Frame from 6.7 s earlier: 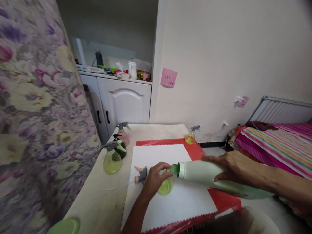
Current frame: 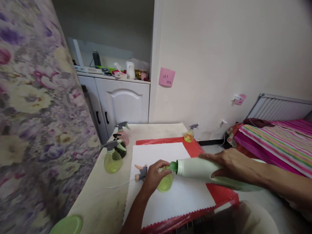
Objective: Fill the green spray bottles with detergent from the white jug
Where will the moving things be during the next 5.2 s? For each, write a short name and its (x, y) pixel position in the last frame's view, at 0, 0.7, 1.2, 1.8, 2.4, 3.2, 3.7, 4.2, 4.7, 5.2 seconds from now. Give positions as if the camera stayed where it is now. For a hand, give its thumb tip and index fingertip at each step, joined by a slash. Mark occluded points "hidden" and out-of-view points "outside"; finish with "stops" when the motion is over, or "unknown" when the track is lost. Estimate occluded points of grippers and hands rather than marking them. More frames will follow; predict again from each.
white detergent jug: hidden (212, 181) (209, 162) (175, 145) stops
gray spray head with peach trigger: (142, 172) (142, 172) (142, 172) (142, 172) (142, 172) (141, 174) (144, 164) (147, 140) (163, 148) (165, 159)
left hand: (170, 171)/(171, 167) (169, 169)/(171, 166) (167, 170)/(170, 166) (166, 172)/(167, 167) (165, 172)/(167, 165) (136, 182)/(141, 176) (140, 174)/(142, 167) (158, 150)/(151, 139) (171, 154)/(165, 147) (170, 166)/(167, 160)

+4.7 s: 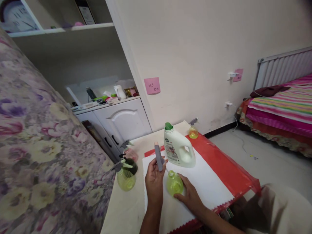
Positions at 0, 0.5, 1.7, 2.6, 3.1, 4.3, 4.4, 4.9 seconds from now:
yellow-green spray bottle: (175, 184) (176, 185) (177, 186) (174, 188) (173, 193) (174, 195) (174, 196) (177, 201)
gray spray head with peach trigger: (159, 158) (167, 167) (169, 167) (160, 173) (158, 174) (157, 174) stops
left hand: (165, 163)/(160, 158) (172, 173)/(169, 167) (175, 173)/(171, 167) (166, 180)/(163, 172) (166, 183)/(163, 176) (164, 183)/(162, 175) stops
right hand: (177, 195)/(178, 174) (177, 195)/(178, 173) (174, 196)/(176, 172) (172, 203)/(173, 176) (172, 209)/(172, 179) (174, 212)/(174, 182) (174, 214)/(173, 183) (183, 189)/(175, 191)

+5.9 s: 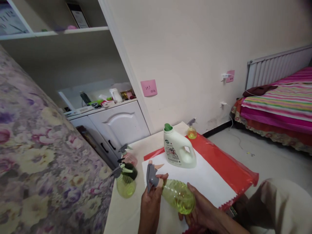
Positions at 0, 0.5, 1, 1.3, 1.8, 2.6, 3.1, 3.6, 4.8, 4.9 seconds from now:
yellow-green spray bottle: (178, 196) (176, 194) (181, 202) (176, 194) (177, 196) (178, 195) (179, 200) (181, 192) (178, 185) (179, 184)
gray spray head with peach trigger: (152, 176) (151, 176) (160, 179) (153, 177) (157, 179) (156, 180) (159, 181) (167, 174) (171, 171) (173, 168)
left hand: (162, 185)/(162, 175) (161, 183)/(160, 174) (167, 189)/(168, 179) (162, 184)/(161, 176) (164, 186)/(164, 178) (166, 186)/(165, 177) (169, 188)/(169, 180) (184, 196)/(175, 177) (178, 191)/(170, 177) (177, 190)/(170, 178)
right hand: (186, 182)/(176, 202) (185, 183)/(174, 189) (186, 183)/(177, 207) (185, 186)/(176, 188) (185, 184)/(176, 194) (185, 186)/(177, 193) (184, 186)/(179, 201) (188, 180)/(181, 194) (179, 195)/(177, 173) (182, 195)/(178, 171)

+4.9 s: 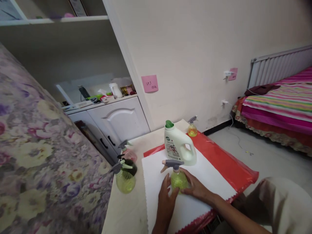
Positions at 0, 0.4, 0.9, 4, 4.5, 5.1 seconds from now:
yellow-green spray bottle: (178, 181) (178, 181) (185, 180) (209, 157) stops
gray spray head with peach trigger: (173, 164) (172, 167) (178, 165) (206, 145) (204, 146) (204, 146)
left hand: (176, 187)/(170, 174) (169, 193)/(164, 182) (168, 193)/(163, 182) unknown
right hand: (182, 192)/(178, 168) (174, 194)/(178, 167) (183, 191)/(182, 168) (210, 164)/(205, 147) (215, 162)/(206, 148) (215, 166)/(204, 148)

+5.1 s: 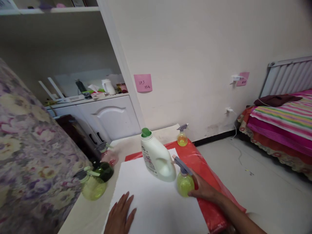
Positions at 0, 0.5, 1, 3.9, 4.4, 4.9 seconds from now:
yellow-green spray bottle: (185, 183) (187, 185) (186, 186) (186, 145) stops
gray spray head with peach trigger: (183, 166) (185, 168) (184, 168) (187, 132) stops
right hand: (188, 196)/(183, 169) (186, 200)/(184, 172) (183, 201)/(184, 174) (183, 150)/(187, 139) (183, 151)/(188, 138) (191, 153)/(194, 143)

